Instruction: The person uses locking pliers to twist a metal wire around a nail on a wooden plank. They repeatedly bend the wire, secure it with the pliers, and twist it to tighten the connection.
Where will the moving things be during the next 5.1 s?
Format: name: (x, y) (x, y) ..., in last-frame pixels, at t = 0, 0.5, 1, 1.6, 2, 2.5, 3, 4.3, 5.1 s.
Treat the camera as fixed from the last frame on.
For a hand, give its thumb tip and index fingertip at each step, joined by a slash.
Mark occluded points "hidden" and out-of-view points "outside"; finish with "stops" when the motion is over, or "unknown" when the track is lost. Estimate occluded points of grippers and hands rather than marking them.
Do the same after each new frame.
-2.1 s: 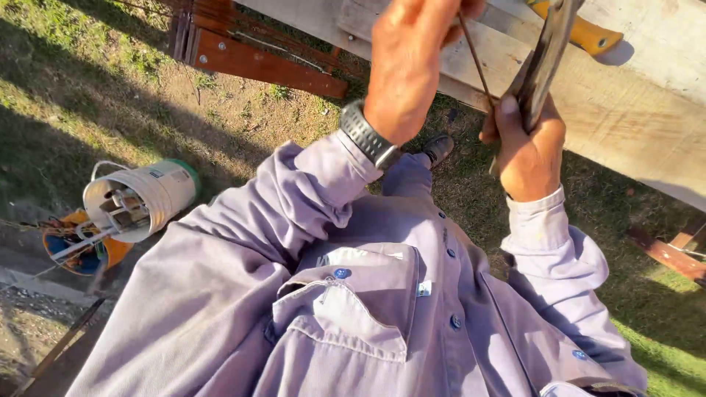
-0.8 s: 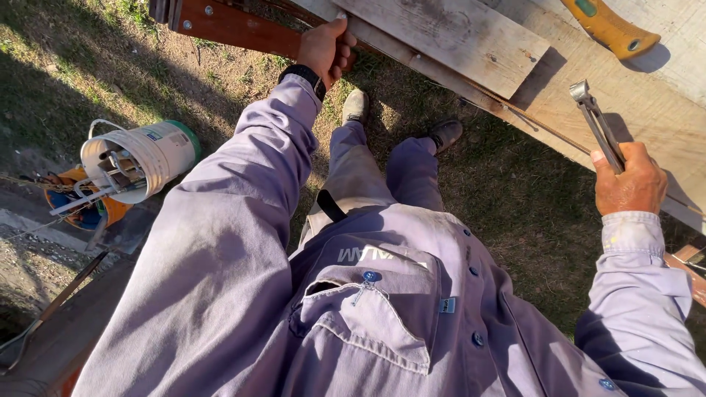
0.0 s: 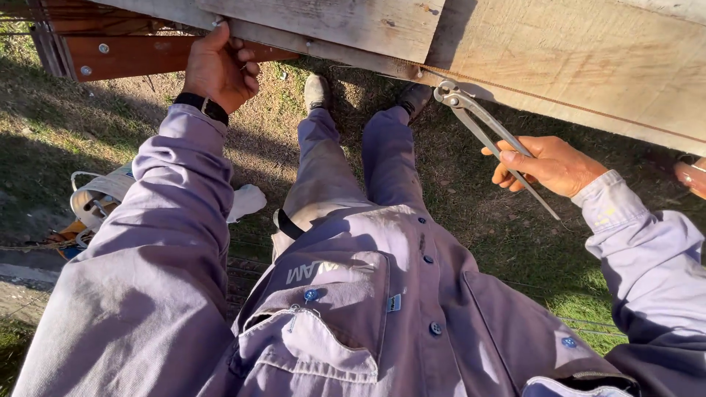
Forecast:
steel pincer pliers: (485, 130) (481, 121) (484, 121) (474, 127) (428, 140) (387, 130) (372, 123) (433, 151) (492, 87)
rusty metal wire: (432, 73) (423, 70) (422, 72) (421, 73) (424, 68) (423, 67) (421, 65) (426, 59) (394, 50)
left hand: (227, 25)/(237, 47) (234, 29)/(219, 21) (224, 29)/(222, 24) (231, 28)/(223, 23) (235, 25)/(226, 21) (233, 27)/(225, 22) (231, 27)/(225, 25) (237, 23)/(227, 19) (281, 161)/(284, 170)
right hand: (502, 154)/(484, 155) (503, 140)/(482, 145) (501, 139)/(481, 145) (476, 167)/(483, 171) (403, 187)/(404, 187) (341, 157)/(342, 155) (323, 138)/(326, 137) (392, 161)/(394, 164) (457, 108)/(471, 117)

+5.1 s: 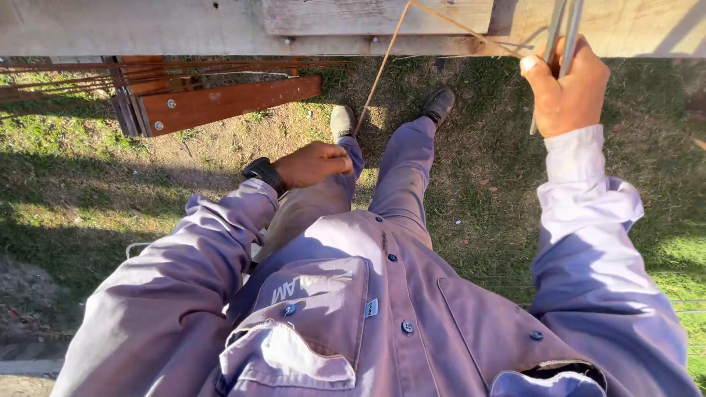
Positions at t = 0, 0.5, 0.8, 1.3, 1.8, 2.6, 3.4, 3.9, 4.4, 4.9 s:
steel pincer pliers: (564, 28) outside outside (567, 22) (549, 76) (538, 84) (451, 106) (440, 102) (438, 99) (448, 106)
rusty metal wire: (452, 22) (434, 36) (442, 37) (464, 36) (470, 39) (470, 45) (467, 35) (468, 34) (471, 33) (456, 38)
left hand: (349, 165)/(350, 175) (382, 173)/(382, 188) (370, 115)/(384, 130) (365, 47)/(379, 66) (365, 44)/(380, 63) (365, 47)/(376, 67) (368, 45)/(380, 69) (370, 44)/(380, 70) (372, 43)/(382, 70) (374, 47)/(381, 79)
right hand: (528, 59)/(544, 66) (506, 27)/(518, 28) (525, 36)/(528, 33) (580, 60)/(573, 77) (582, 99)/(547, 110) (566, 136)/(563, 149) (403, 158)/(401, 162) (385, 144)/(382, 144) (376, 136)/(374, 136) (403, 151)/(390, 128)

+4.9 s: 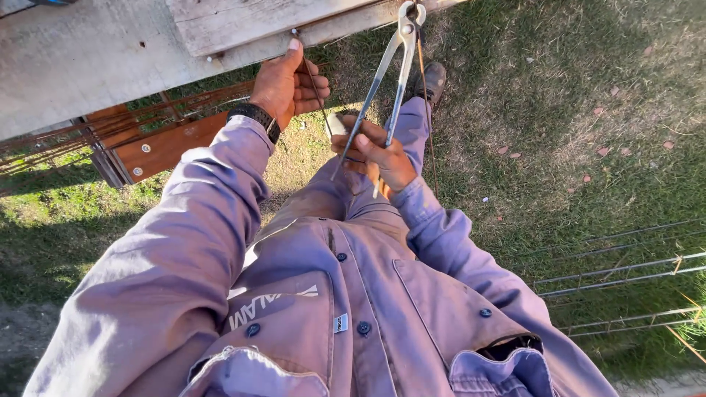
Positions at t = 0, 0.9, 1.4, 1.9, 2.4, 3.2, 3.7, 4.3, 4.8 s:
steel pincer pliers: (388, 79) (447, 99) (455, 101) (484, 23) outside outside stops
rusty metal wire: (381, 3) (378, 3) outside (267, 2) outside (263, 76) outside (302, 63) (314, 61)
left hand: (296, 39)/(317, 70) (287, 37)/(314, 82) (286, 37)/(316, 84) (221, 39)/(273, 69) outside outside/(76, 83) (39, 69)/(81, 88) (239, 146)/(258, 149) (254, 132)/(274, 132)
right hand: (358, 139)/(345, 119) (419, 145)/(427, 151) (424, 146)/(430, 155) (456, 112)/(460, 117) (417, 31)/(414, 6) outside outside/(335, 33) outside outside

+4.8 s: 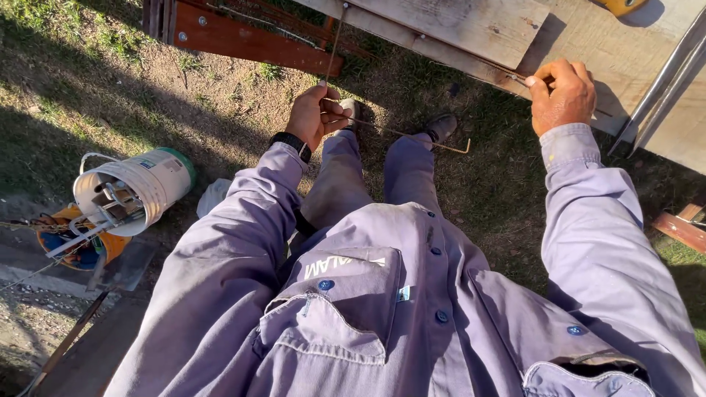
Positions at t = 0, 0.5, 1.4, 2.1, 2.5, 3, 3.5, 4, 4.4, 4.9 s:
steel pincer pliers: (665, 79) (665, 79) (672, 93) (677, 119) (558, 127) (554, 126) (546, 129) (528, 135) (495, 130) (471, 121)
rusty metal wire: (408, 68) (414, 74) (412, 74) (407, 77) (406, 78) (399, 83) (397, 86) (411, 82) (413, 86) (404, 89)
left hand: (321, 85)/(337, 96) (331, 46)/(340, 93) (332, 44)/(332, 96) (327, 44)/(327, 93) (330, 48)/(330, 97) (327, 50)/(326, 100) (327, 53)/(327, 102) (333, 51)/(332, 100) (330, 49)/(331, 96) (318, 51)/(320, 98)
right hand: (531, 81)/(537, 81) (532, 86)/(539, 82) (630, 134)/(648, 114) (615, 156)/(580, 159) (551, 165)/(526, 157) (559, 163)/(526, 157) (546, 160)/(534, 178) (503, 192)/(506, 190) (439, 181)/(439, 179) (403, 149)/(402, 150)

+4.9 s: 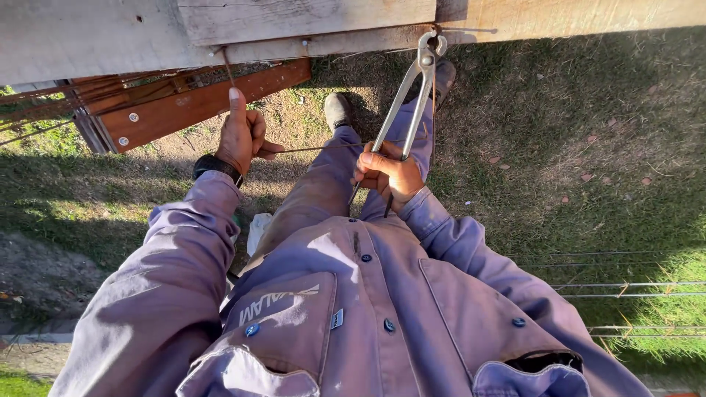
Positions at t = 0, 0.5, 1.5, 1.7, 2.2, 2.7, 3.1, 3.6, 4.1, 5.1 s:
steel pincer pliers: (406, 105) (397, 105) (399, 102) (399, 102) (436, 131) (409, 116) (406, 112) (394, 104) (386, 102) (433, 113)
right hand: (361, 155)/(364, 153) (347, 146)/(350, 144) (351, 145)/(351, 140) (360, 149)/(352, 138) (416, 173)/(407, 159) (405, 153)/(385, 137) (402, 152)/(363, 158) (346, 144)/(340, 150) (332, 137)/(328, 140) (407, 161)/(410, 171)

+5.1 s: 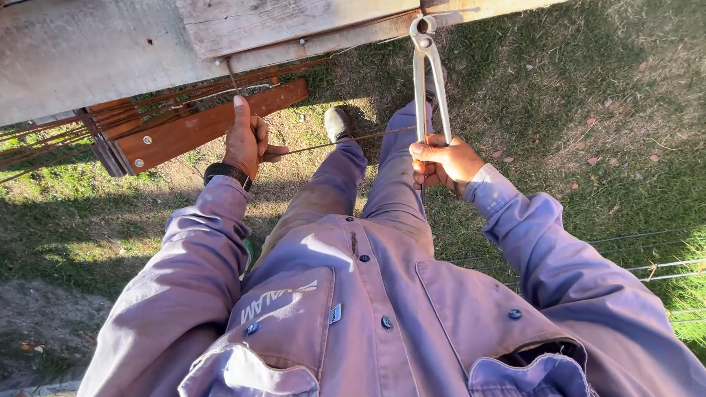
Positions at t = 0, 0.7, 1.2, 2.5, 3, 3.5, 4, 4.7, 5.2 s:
steel pincer pliers: (431, 95) (439, 99) (584, 10) stops
rusty metal wire: (333, 88) (331, 88) (331, 89) (335, 88) (337, 86) (335, 87) (320, 57) (363, 45) (364, 60)
left hand: (235, 100)/(266, 136) (235, 102)/(267, 135) (236, 104)/(266, 133) (241, 100)/(266, 136) (241, 99)/(265, 135) (237, 95)/(259, 118) (204, 104)/(212, 93) (294, 55)/(323, 88) (304, 56)/(324, 92)
right hand: (412, 146)/(416, 156) (434, 155)/(410, 146) (582, 17)/outside (441, 114)/(428, 105) (429, 119)/(424, 110) (424, 128)/(419, 125) (452, 107)/(446, 98) (431, 15)/outside (432, 5)/outside

